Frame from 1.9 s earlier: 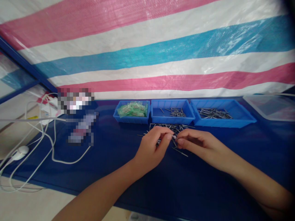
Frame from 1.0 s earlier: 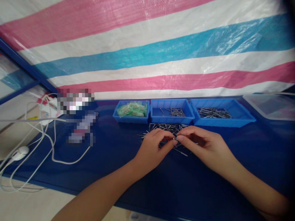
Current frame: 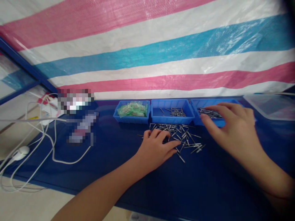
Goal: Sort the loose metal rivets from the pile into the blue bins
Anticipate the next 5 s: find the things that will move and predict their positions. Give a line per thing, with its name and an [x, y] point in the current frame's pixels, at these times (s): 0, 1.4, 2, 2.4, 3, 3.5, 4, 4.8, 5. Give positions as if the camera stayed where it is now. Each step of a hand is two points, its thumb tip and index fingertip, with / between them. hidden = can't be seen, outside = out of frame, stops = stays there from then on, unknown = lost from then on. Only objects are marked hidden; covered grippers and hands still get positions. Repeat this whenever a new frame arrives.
metal rivet: hidden [175, 137] [210, 110] hidden hidden hidden hidden hidden hidden
left hand: [176, 150]/[179, 144] [174, 137]/[174, 137] [178, 154]/[177, 145] [170, 145]/[175, 145] [173, 137]/[175, 131] [176, 141]/[176, 139] [174, 140]/[172, 135] [170, 146]/[173, 146] [169, 145]/[171, 142]
right hand: [204, 117]/[205, 109] [175, 141]/[171, 142] [215, 113]/[217, 111] [189, 127]/[188, 124] [175, 141]/[171, 142] [179, 137]/[178, 137] [182, 136]/[178, 134] [194, 126]/[191, 125] [183, 137]/[179, 137]

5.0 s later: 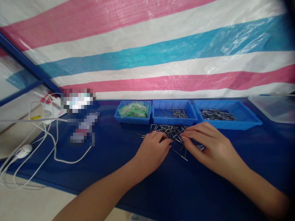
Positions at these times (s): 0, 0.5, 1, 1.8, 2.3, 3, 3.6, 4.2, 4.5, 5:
metal rivet: hidden [175, 140] [175, 137] [173, 139] [213, 111] hidden hidden hidden hidden hidden
metal rivet: hidden hidden hidden hidden hidden hidden [177, 140] [173, 140] [205, 110] hidden
left hand: [171, 146]/[172, 144] [173, 143]/[172, 142] [172, 140]/[173, 140] [175, 142]/[173, 139] [167, 144]/[170, 139] [168, 143]/[167, 143] [176, 144]/[175, 141] [176, 144]/[173, 140] [176, 146]/[172, 132] [149, 181]/[147, 141]
right hand: [185, 139]/[181, 139] [178, 146]/[174, 143] [180, 139]/[178, 138] [181, 141]/[178, 141] [221, 114]/[218, 114] [181, 141]/[178, 141] [181, 139]/[180, 142] [181, 142]/[177, 142] [209, 121]/[206, 121] [196, 145]/[198, 123]

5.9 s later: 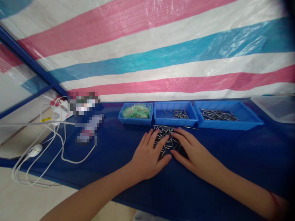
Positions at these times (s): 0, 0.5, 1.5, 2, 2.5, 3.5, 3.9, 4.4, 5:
pile of loose metal rivets: [169, 139] [174, 135] [175, 133] stops
left hand: [170, 157]/[167, 137] [177, 149]/[176, 134] [186, 148]/[184, 145] [184, 147]/[180, 141] [183, 152]/[182, 145] [176, 148]/[175, 147] [179, 144]/[179, 143] [179, 143]/[180, 142] [178, 140]/[179, 139]
right hand: [174, 150]/[171, 136] [180, 144]/[175, 138] [185, 146]/[184, 143] [188, 143]/[185, 141] [231, 113]/[232, 110] [182, 151]/[179, 151] [184, 147]/[182, 145] [187, 143]/[184, 143] [186, 144]/[183, 142]

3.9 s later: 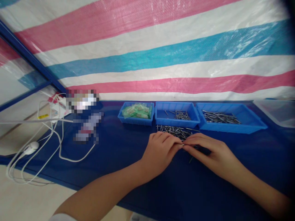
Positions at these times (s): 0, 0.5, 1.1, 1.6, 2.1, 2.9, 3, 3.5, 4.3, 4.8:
metal rivet: [183, 144] [183, 143] [184, 141] [202, 125] hidden hidden hidden hidden hidden hidden
left hand: [181, 146]/[181, 145] [181, 146]/[182, 144] [181, 142]/[182, 141] [184, 150]/[181, 138] [180, 152]/[179, 152] [181, 143]/[186, 139] [183, 145]/[186, 139] [187, 148]/[182, 141] [193, 165]/[190, 163] [183, 144]/[185, 144]
right hand: [186, 150]/[183, 147] [189, 145]/[186, 145] [188, 146]/[185, 144] [211, 130]/[210, 129] [207, 132]/[203, 129] [189, 143]/[187, 141] [190, 142]/[188, 140] [191, 146]/[187, 143] [212, 127]/[211, 123] [188, 150]/[181, 148]

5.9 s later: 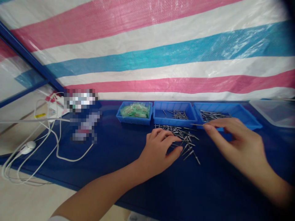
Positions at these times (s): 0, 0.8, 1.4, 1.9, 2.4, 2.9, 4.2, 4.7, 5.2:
metal rivet: hidden hidden hidden hidden hidden hidden [181, 143] [183, 137] hidden
left hand: [183, 151]/[182, 143] [194, 170]/[190, 159] [182, 151]/[184, 148] [184, 146]/[181, 137] [182, 143]/[182, 142] [186, 159]/[183, 147] [181, 143]/[181, 141] [176, 140]/[177, 139] [175, 148]/[177, 144]
right hand: [207, 129]/[206, 129] [189, 142]/[186, 140] [188, 146]/[183, 144] [185, 150]/[178, 148] [189, 148]/[187, 144] [229, 114]/[227, 108] [182, 149]/[176, 147] [190, 141]/[189, 138] unknown

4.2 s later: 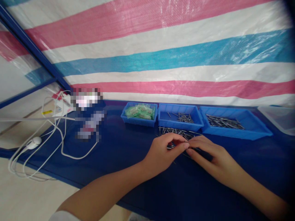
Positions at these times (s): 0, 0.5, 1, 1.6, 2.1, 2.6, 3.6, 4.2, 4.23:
metal rivet: [188, 146] [190, 140] hidden hidden hidden hidden hidden hidden hidden
metal rivet: hidden hidden hidden hidden hidden [184, 142] [188, 145] stops
left hand: [188, 146]/[188, 144] [183, 142]/[184, 141] [182, 150]/[184, 147] [182, 155]/[183, 150] [175, 147]/[174, 146] [182, 145]/[183, 145] [188, 144]/[186, 144] [184, 145]/[185, 145] [184, 145]/[184, 146]
right hand: [189, 152]/[183, 150] [198, 144]/[197, 141] unknown

